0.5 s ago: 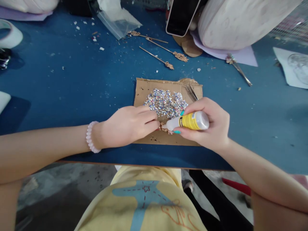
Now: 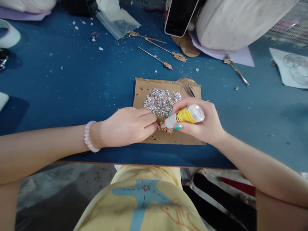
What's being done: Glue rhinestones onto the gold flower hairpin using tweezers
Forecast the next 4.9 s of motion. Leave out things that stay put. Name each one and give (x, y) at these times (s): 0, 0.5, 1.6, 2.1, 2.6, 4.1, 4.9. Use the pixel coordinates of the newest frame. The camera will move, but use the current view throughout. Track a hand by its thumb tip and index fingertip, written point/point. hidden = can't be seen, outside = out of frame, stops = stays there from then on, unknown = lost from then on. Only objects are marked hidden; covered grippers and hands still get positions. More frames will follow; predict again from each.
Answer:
right hand: (167, 128)/(175, 117) (180, 107)/(178, 112) (179, 108)/(176, 112) (180, 107)/(176, 110) (179, 107)/(175, 110) (179, 112)/(176, 116) (176, 118)/(178, 121)

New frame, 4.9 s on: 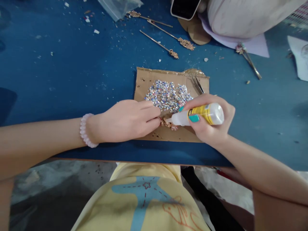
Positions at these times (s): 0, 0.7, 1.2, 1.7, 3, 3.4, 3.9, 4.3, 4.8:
right hand: (183, 114)/(184, 118) (186, 111)/(181, 113) (186, 113)/(182, 114) (186, 116)/(184, 118) (187, 113)/(182, 116) (189, 118)/(183, 120) (187, 117)/(184, 120) (189, 116)/(184, 118) (186, 117)/(187, 121)

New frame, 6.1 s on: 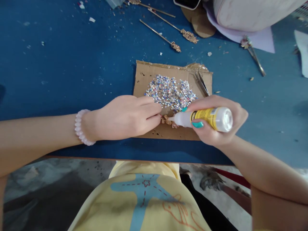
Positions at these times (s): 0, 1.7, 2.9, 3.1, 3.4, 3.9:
white glue bottle with yellow label: (205, 119) hidden (205, 112) (207, 118) (203, 119) (205, 122)
left hand: (155, 114)/(149, 121) (157, 118)/(153, 118) stops

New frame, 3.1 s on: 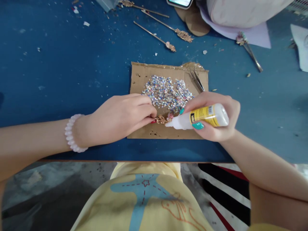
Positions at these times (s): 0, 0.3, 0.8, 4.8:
gold hairpin with pink flower: (160, 120) (159, 120) (160, 119) (162, 90)
left hand: (156, 118)/(152, 118) (155, 118)/(152, 118) (155, 118)/(152, 118) (149, 104)/(156, 98)

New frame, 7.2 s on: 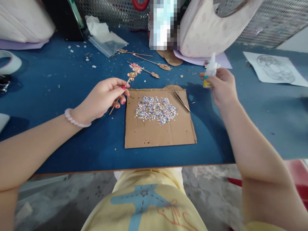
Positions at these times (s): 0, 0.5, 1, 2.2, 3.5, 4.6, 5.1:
gold hairpin with pink flower: (127, 84) (128, 83) (129, 83) (142, 109) (139, 106) (140, 109) (140, 109)
metal tweezers: (181, 101) (181, 101) (181, 101) (198, 95) (180, 107) stops
left hand: (129, 89)/(127, 88) (126, 91)/(129, 88) (128, 91)/(130, 89) (147, 117)/(147, 116) (143, 113)/(141, 111) (141, 114)/(142, 114) (142, 114)/(143, 114)
right hand: (204, 80)/(210, 71) (199, 83)/(208, 73) (219, 74)/(234, 58) (194, 89)/(181, 92) (173, 108)/(170, 109) (172, 107)/(169, 109) (171, 105)/(170, 108)

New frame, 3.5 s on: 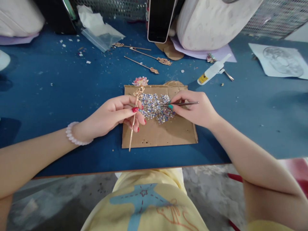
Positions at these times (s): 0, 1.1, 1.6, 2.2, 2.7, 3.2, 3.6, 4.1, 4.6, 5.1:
gold hairpin with pink flower: (137, 105) (138, 107) (138, 107) (138, 107) (139, 108) (139, 107) (139, 108) (140, 109) (147, 126) (150, 130)
metal tweezers: (181, 104) (181, 103) (182, 102) (182, 102) (181, 105) (182, 105) (183, 104) (186, 104) (199, 119) (192, 129)
left hand: (141, 112)/(138, 110) (140, 113)/(140, 113) (140, 113)/(141, 113) (140, 113)/(141, 113) (141, 114)/(141, 114) (141, 114)/(141, 114) (141, 115)/(141, 115) (143, 116)/(143, 115) (147, 132)/(152, 127) (147, 138)/(157, 130)
right hand: (173, 106)/(170, 106) (172, 105)/(169, 107) (171, 103)/(170, 106) (171, 103)/(170, 106) (171, 106)/(170, 109) (171, 106)/(170, 110) (171, 106)/(170, 109) (172, 106)/(172, 110) (175, 122)/(175, 127) (170, 127)/(171, 132)

